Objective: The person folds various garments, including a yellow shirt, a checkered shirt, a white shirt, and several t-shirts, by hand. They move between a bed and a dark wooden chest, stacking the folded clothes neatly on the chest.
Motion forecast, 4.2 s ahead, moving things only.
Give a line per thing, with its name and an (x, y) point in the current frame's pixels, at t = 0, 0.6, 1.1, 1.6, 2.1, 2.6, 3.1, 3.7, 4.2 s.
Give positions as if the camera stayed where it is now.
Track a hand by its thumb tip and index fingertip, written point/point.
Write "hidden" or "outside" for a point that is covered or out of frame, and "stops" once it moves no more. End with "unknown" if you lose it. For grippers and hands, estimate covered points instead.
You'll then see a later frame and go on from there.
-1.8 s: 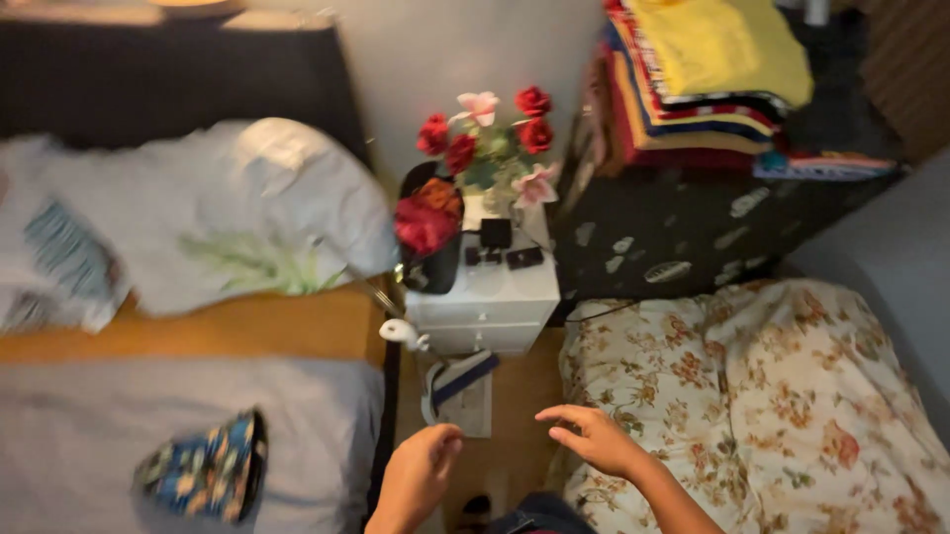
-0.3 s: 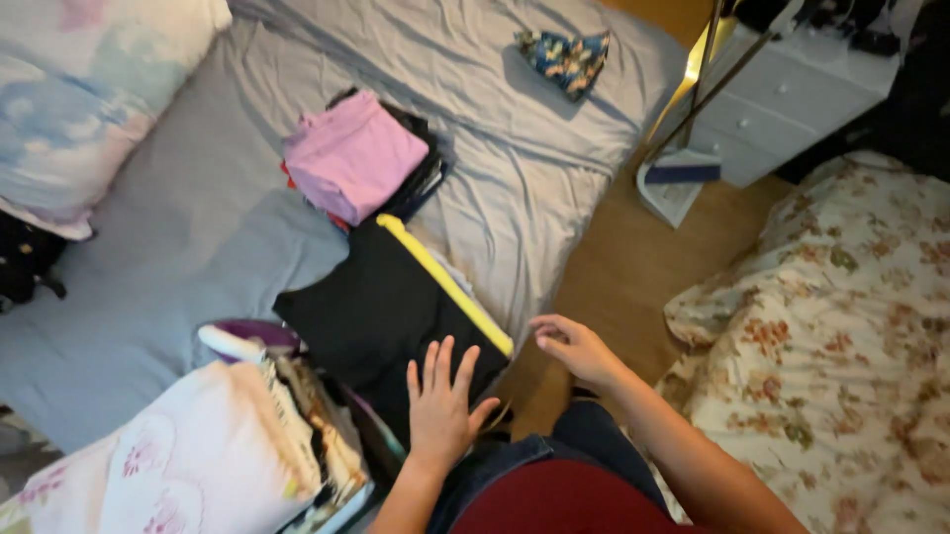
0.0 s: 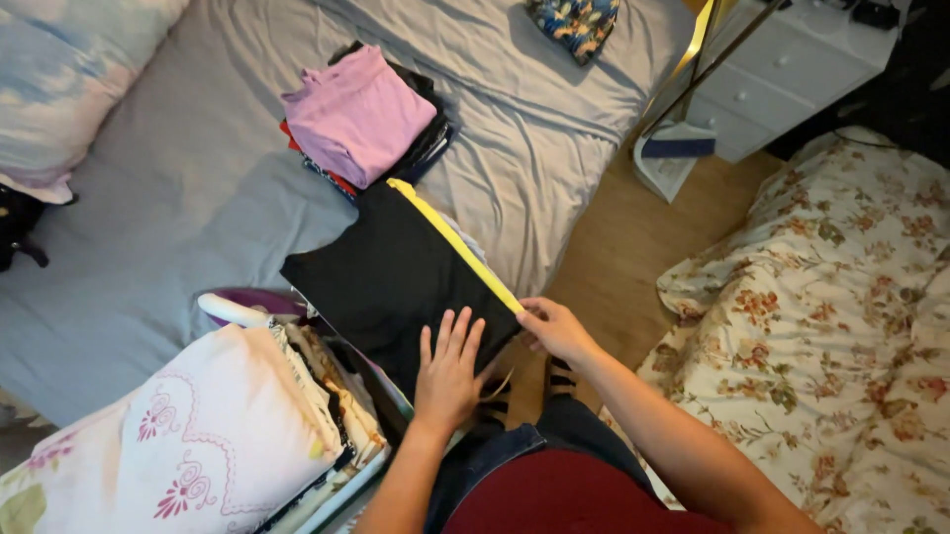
folded clothes bundle with black yellow-trimmed shirt: (404, 289) (404, 289) (404, 289) (404, 289) (404, 289) (411, 293) (418, 285) (421, 292) (436, 284)
left hand: (491, 368)/(478, 320) (485, 371)/(471, 327) (472, 379)/(464, 350) (471, 373)/(468, 336) (473, 357)/(466, 341) (470, 398)/(463, 375) (438, 389)/(437, 384) (416, 365)/(432, 357) (392, 371)/(440, 342)
right hand: (521, 315)/(517, 307) (518, 339)/(514, 334) (504, 338)/(501, 336) (504, 334)/(495, 347) (508, 344)/(497, 346) (477, 345)/(479, 342) (503, 322)/(475, 311) (474, 332)/(460, 319) (485, 329)/(478, 311)

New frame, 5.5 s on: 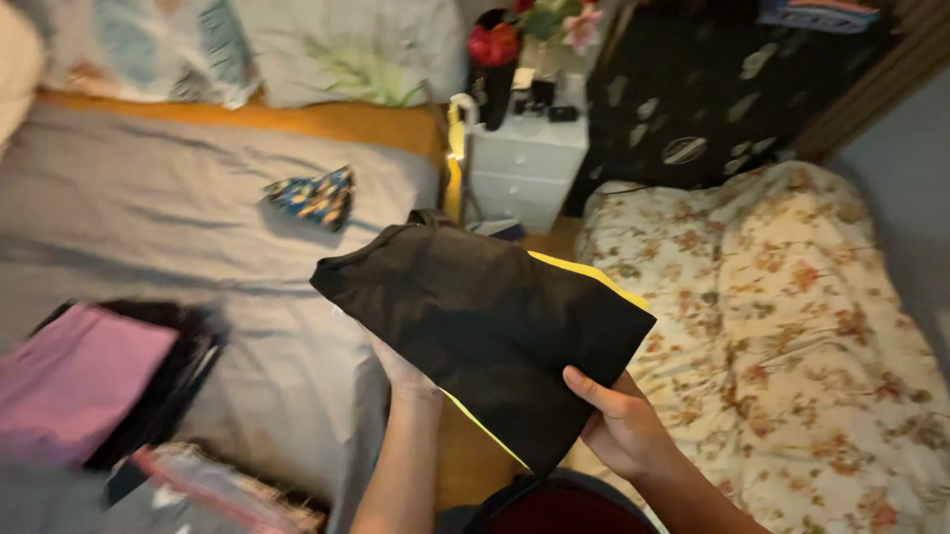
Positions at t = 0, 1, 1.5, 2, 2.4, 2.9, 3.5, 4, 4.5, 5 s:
folded clothes bundle with black yellow-trimmed shirt: (487, 329) (636, 46) outside outside outside outside outside outside outside outside
left hand: (358, 295)/(407, 254) (548, 8)/(588, 0) outside outside outside outside outside/(704, 4) (745, 47)/(776, 9) (739, 0)/outside outside
right hand: (575, 370)/(564, 339) (665, 162)/(676, 148) (700, 84)/(711, 77) (795, 5)/outside outside (804, 25)/(785, 38) (806, 31)/(805, 40) (798, 37)/(804, 49) (770, 3)/outside outside

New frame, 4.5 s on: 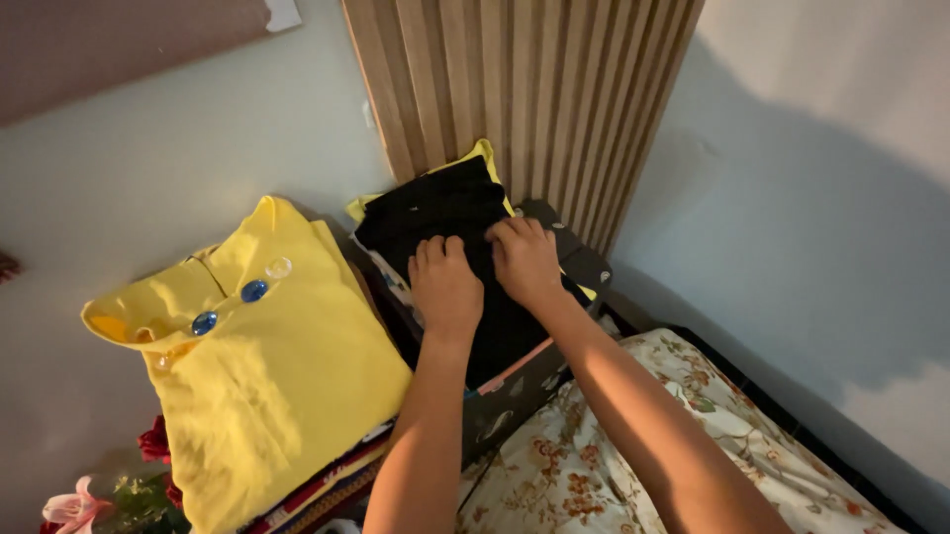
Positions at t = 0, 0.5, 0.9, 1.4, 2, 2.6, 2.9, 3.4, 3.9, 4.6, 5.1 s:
left hand: (458, 261)/(454, 243) (443, 216)/(420, 185) (450, 203)/(423, 179) (488, 237)/(468, 207) (544, 423)/(535, 373) outside outside outside outside unknown
right hand: (500, 243)/(492, 237) (466, 209)/(465, 171) (453, 214)/(452, 185) (492, 243)/(477, 219) (524, 343)/(514, 309) outside outside outside outside outside unknown

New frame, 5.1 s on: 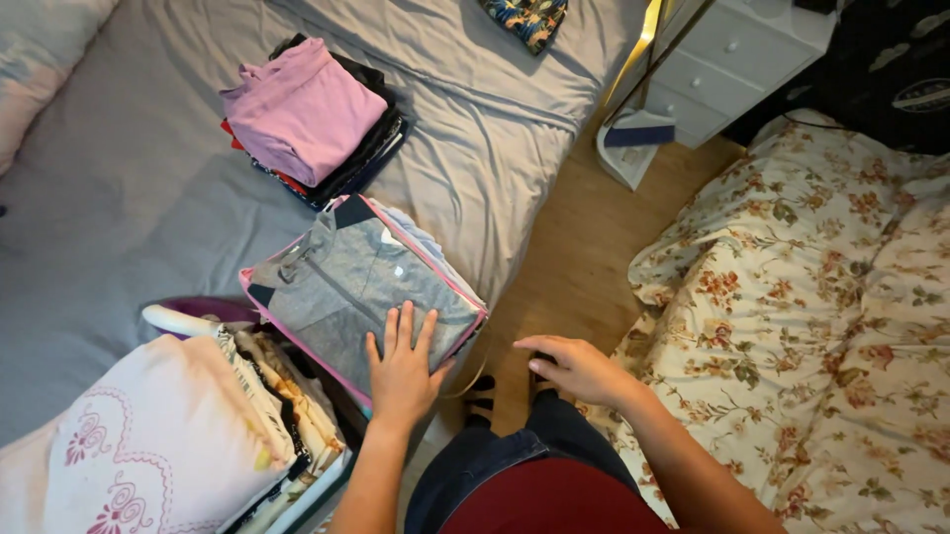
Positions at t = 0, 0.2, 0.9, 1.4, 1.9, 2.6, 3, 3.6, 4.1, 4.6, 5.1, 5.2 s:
folded clothes bundle with gray zip-neck and pink shirts: (361, 297) (361, 297) (361, 297) (374, 272) (381, 275) (355, 288) (390, 280) (610, 215) (713, 116) (805, 8) outside outside
left hand: (450, 363)/(431, 310) (449, 359)/(433, 308) (453, 369)/(440, 319) (423, 346)/(415, 308) (415, 326)/(408, 291) (339, 375)/(318, 353) (358, 335)/(397, 295) (508, 173)/(556, 158) (605, 67)/(647, 63) outside outside outside
right hand: (533, 366)/(517, 344) (532, 369)/(516, 347) (529, 384)/(513, 363) (523, 385)/(504, 364) (464, 314)/(468, 303) (400, 286)/(389, 270) (449, 265)/(414, 271) (731, 281)/(693, 253) (819, 189)/(775, 163) (885, 75)/(866, 62) (915, 11)/(885, 3) (917, 7)/(892, 2)

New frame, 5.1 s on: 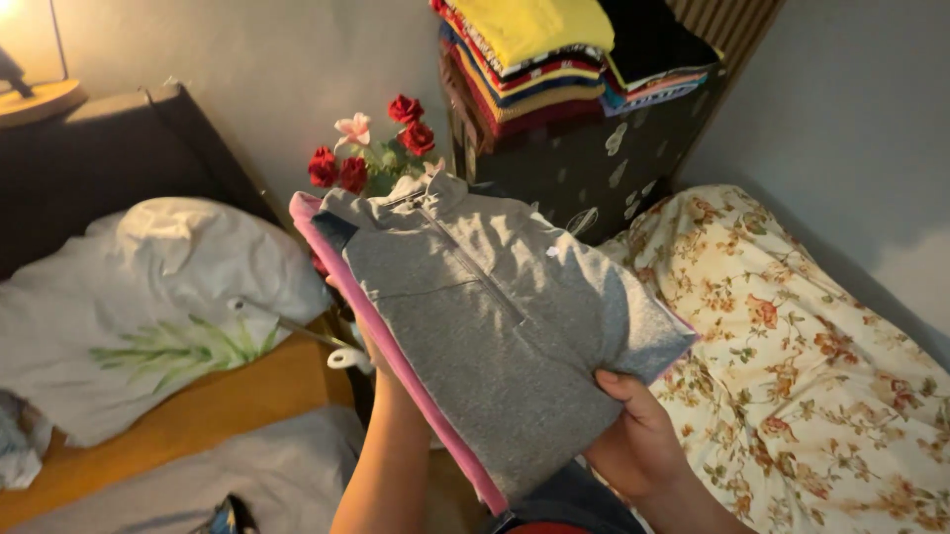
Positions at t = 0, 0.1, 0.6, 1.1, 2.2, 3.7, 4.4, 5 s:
folded clothes bundle with gray zip-neck and pink shirts: (487, 329) (484, 313) (630, 43) outside (615, 15) (639, 11) stops
left hand: (339, 386)/(372, 330) (352, 272)/(387, 226) (482, 32)/(499, 10) outside (561, 28)/(549, 45) (656, 111)/(668, 61) (631, 182)/(631, 133) (540, 362)/(532, 337)
right hand: (607, 374)/(564, 350) (599, 359)/(564, 333) (727, 131)/(702, 110) (722, 32)/(700, 29) (671, 62)/(664, 64) (671, 107)/(653, 58) (662, 149)/(649, 107) (579, 309)/(563, 291)

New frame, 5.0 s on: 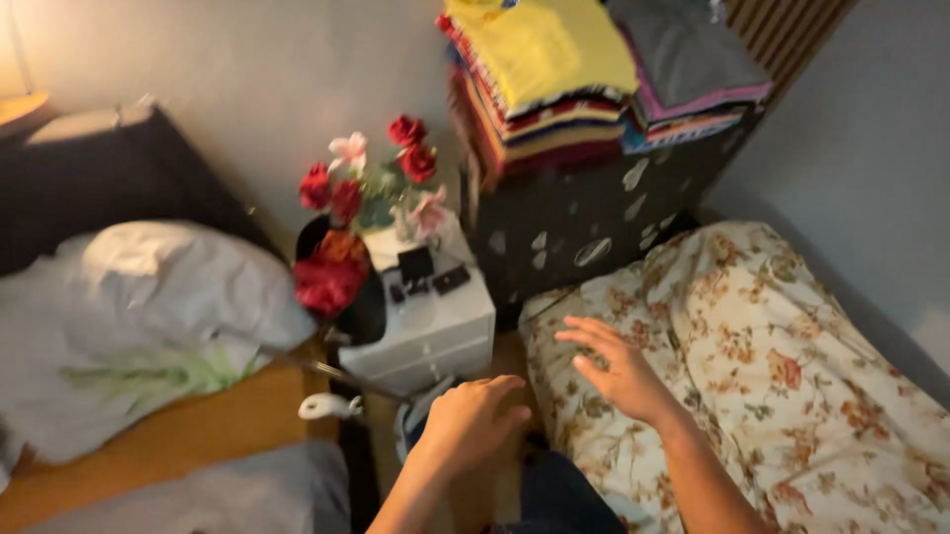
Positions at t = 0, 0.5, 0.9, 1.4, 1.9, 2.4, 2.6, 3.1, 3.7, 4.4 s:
left hand: (526, 419)/(521, 386) outside outside outside outside outside outside outside outside outside
right hand: (574, 360)/(559, 337) outside/(538, 515) outside outside outside outside outside outside outside outside

